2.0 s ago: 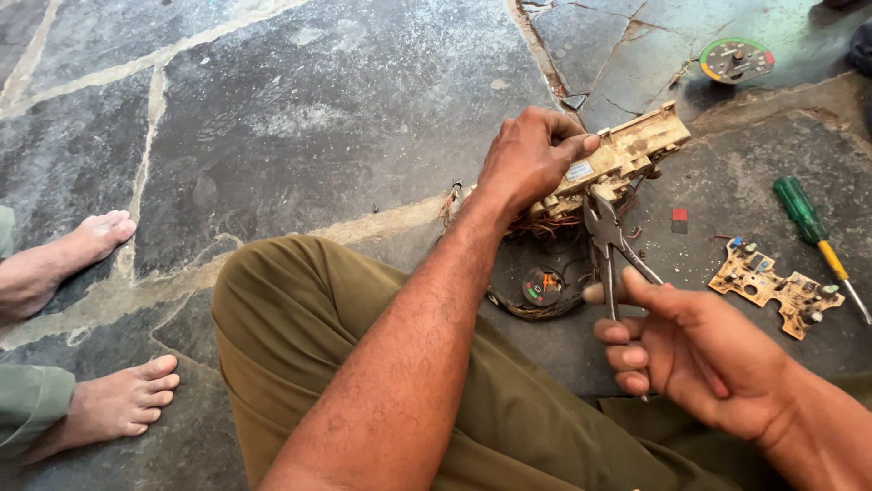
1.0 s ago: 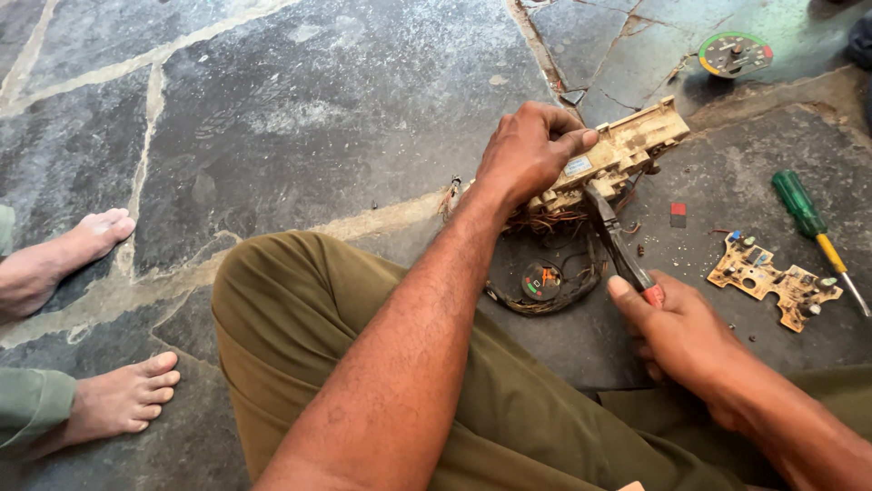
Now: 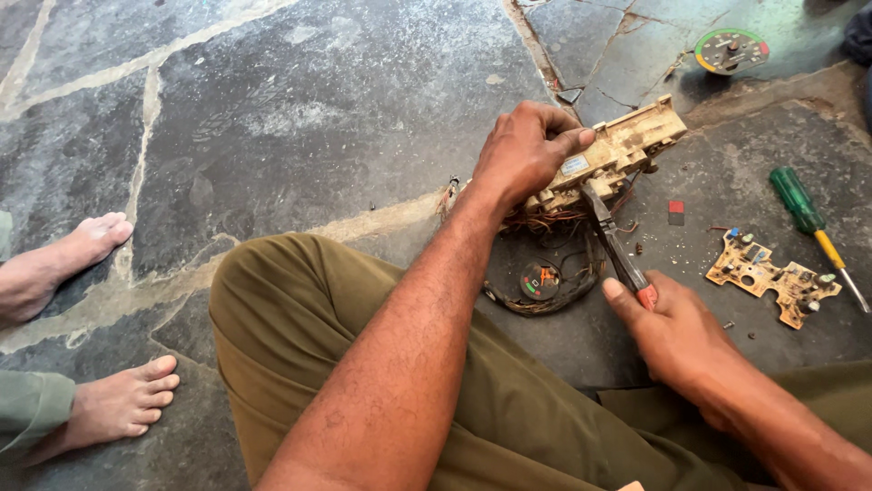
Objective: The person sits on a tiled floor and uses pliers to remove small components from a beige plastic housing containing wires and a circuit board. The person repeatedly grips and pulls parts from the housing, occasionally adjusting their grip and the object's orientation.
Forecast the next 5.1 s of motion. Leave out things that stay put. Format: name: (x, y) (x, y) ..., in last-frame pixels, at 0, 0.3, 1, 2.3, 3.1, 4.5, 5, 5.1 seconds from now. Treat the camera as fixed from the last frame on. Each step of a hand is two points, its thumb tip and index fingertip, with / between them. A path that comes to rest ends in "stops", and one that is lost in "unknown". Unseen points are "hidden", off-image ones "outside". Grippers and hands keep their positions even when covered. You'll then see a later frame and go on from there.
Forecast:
metal pliers with red grip: (614, 245) (603, 242) (614, 246) (605, 241) (616, 243) (596, 236) stops
left hand: (593, 136)/(581, 135) (595, 136)/(583, 137) (594, 138)/(581, 138) (594, 135)/(583, 138) (595, 136)/(583, 138) (594, 132)/(575, 146) (597, 132)/(578, 149) (600, 131)/(577, 154)
right hand: (612, 287)/(634, 316) (626, 266)/(578, 301) (609, 285)/(621, 318) (621, 273)/(591, 303) (613, 284)/(611, 313) (620, 266)/(573, 296) (617, 278)/(589, 310) (621, 270)/(572, 301)

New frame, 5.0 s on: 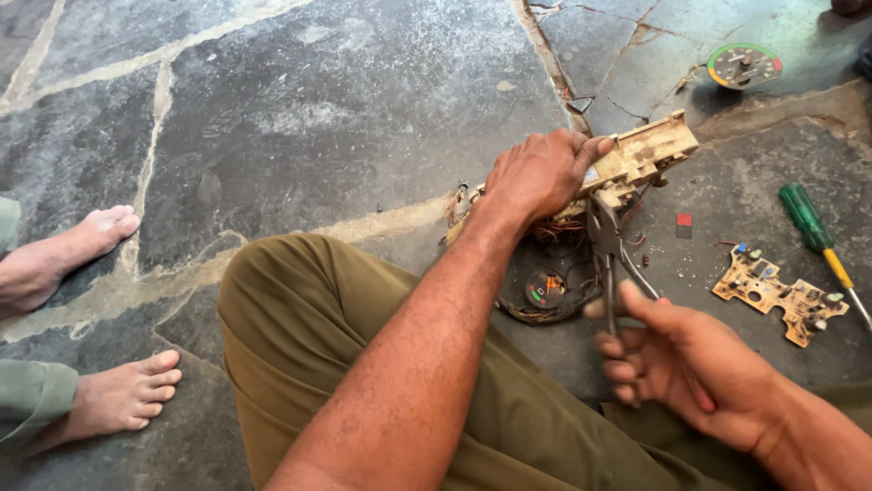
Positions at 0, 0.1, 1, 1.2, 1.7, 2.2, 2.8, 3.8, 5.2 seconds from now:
metal pliers with red grip: (610, 254) (612, 251) (630, 239) (642, 238) (616, 248) (611, 247) (610, 243) (631, 239) (613, 247)
left hand: (611, 142)/(590, 158) (614, 142)/(589, 163) (598, 124)/(582, 158) (604, 124)/(580, 156) (606, 126)/(579, 161) (604, 128)/(572, 157) (601, 129)/(570, 161) (597, 129)/(569, 160) (595, 135)/(584, 134)
right hand: (628, 290)/(598, 321) (633, 283)/(583, 312) (636, 291)/(676, 285) (658, 294)/(699, 278) (627, 285)/(604, 307) (631, 279)/(573, 303) (635, 282)/(582, 297) (653, 297)/(685, 282) (644, 274)/(600, 288)

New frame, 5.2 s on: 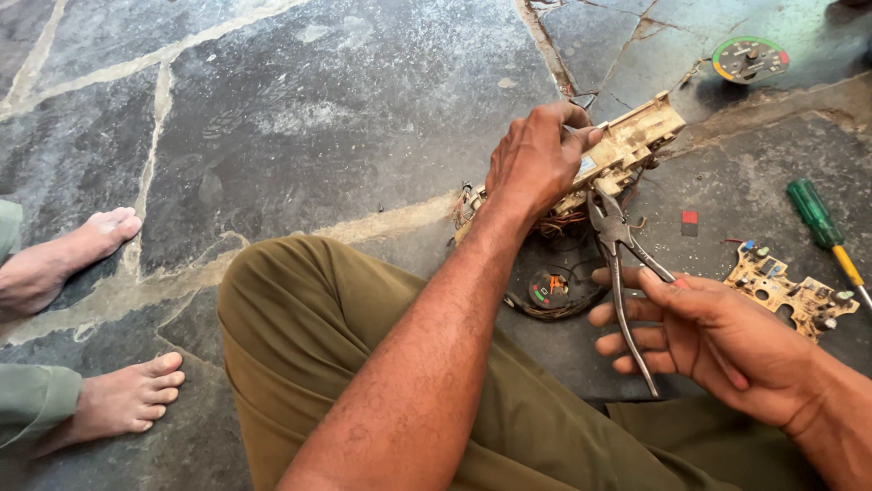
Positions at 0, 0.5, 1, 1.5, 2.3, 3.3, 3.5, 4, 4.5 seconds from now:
metal pliers with red grip: (617, 244) (624, 239) (636, 236) (618, 249) (619, 245) (640, 238) (634, 247) (620, 245) (633, 238)
beige plastic housing with wires: (597, 165) (600, 162) (592, 163) (576, 176) (597, 170) stops
left hand: (598, 132)/(588, 131) (602, 130)/(591, 130) (605, 136)/(586, 130) (599, 147)/(573, 141) (604, 135)/(588, 140) stops
right hand: (649, 271)/(605, 286) (647, 282)/(630, 298) (656, 297)/(681, 262) (620, 289)/(639, 278) (660, 275)/(617, 280) (654, 303)/(669, 231) (633, 294)/(650, 250) (656, 273)/(619, 285) (638, 296)/(646, 263)

